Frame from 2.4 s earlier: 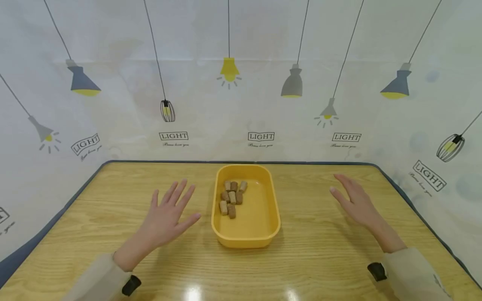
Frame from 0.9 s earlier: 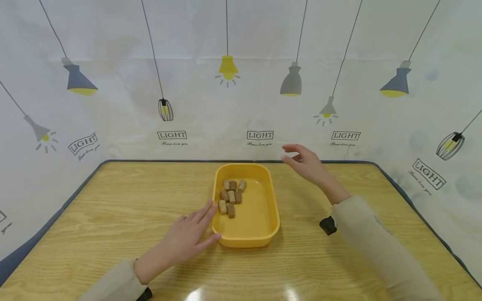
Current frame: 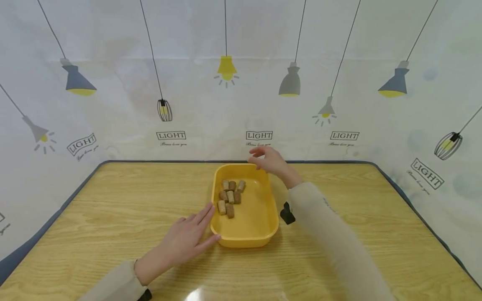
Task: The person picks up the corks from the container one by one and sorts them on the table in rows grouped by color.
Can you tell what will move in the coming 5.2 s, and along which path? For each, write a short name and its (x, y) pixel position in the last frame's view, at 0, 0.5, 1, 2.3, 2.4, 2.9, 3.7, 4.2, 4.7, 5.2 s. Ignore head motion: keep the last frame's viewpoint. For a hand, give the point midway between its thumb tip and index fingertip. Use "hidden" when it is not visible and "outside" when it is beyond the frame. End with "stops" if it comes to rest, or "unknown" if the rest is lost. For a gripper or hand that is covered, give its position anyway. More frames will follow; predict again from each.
light tan cork: (241, 186) (241, 186) (241, 186) (240, 186) (240, 186) (240, 185) (237, 172) (243, 170) (253, 177) (262, 177)
right hand: (249, 156) (239, 161) (239, 170) (241, 182) (241, 183) (241, 182) (238, 171) (242, 169) (251, 176) (260, 176)

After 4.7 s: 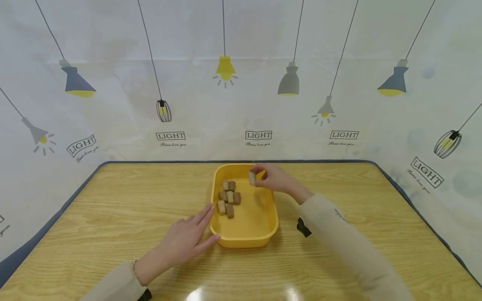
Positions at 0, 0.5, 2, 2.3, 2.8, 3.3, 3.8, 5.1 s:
light tan cork: (252, 177) (261, 177) (294, 189) stops
right hand: (251, 176) (259, 176) (292, 186) (291, 186) (290, 185) (290, 185) (292, 181) (244, 167)

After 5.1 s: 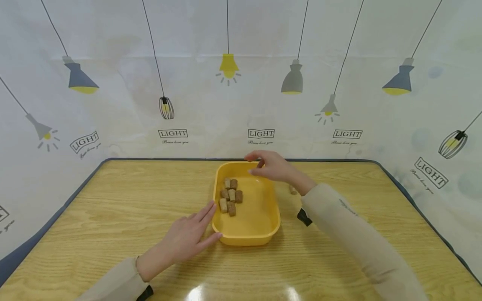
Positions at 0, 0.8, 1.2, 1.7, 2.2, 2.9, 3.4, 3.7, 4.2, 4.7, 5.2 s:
light tan cork: (232, 195) (232, 195) (232, 195) (232, 195) (232, 195) (233, 195) (233, 192) (233, 182) (238, 176) (252, 175) (268, 175)
right hand: (246, 165) (231, 166) (231, 169) (232, 179) (235, 188) (234, 195) (235, 190) (235, 181) (239, 175) (252, 175) (266, 174)

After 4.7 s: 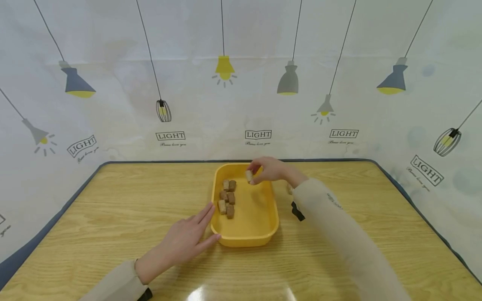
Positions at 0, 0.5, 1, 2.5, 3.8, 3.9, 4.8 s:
light tan cork: (249, 176) (264, 175) (282, 176) (309, 187) (303, 188) stops
right hand: (249, 176) (264, 175) (280, 176) (307, 183) (302, 185) (302, 184) (290, 171)

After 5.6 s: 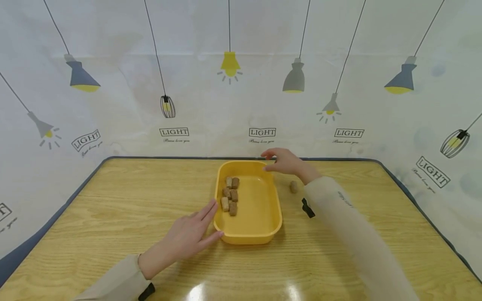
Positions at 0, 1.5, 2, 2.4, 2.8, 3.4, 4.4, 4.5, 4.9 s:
light tan cork: (229, 182) (229, 182) (229, 182) (229, 182) (228, 182) (231, 168) (266, 171) (270, 173) (293, 179)
right hand: (262, 162) (232, 176) (231, 179) (231, 179) (229, 181) (231, 168) (264, 170) (268, 172) (291, 178)

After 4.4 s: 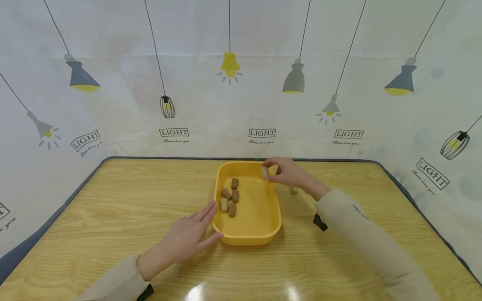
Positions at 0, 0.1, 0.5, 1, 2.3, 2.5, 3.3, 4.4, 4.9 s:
light tan cork: (265, 171) (269, 174) (293, 180) (319, 183) stops
right hand: (264, 171) (267, 173) (291, 179) (314, 180) (317, 184) (317, 184) (317, 180) (257, 182) (238, 179)

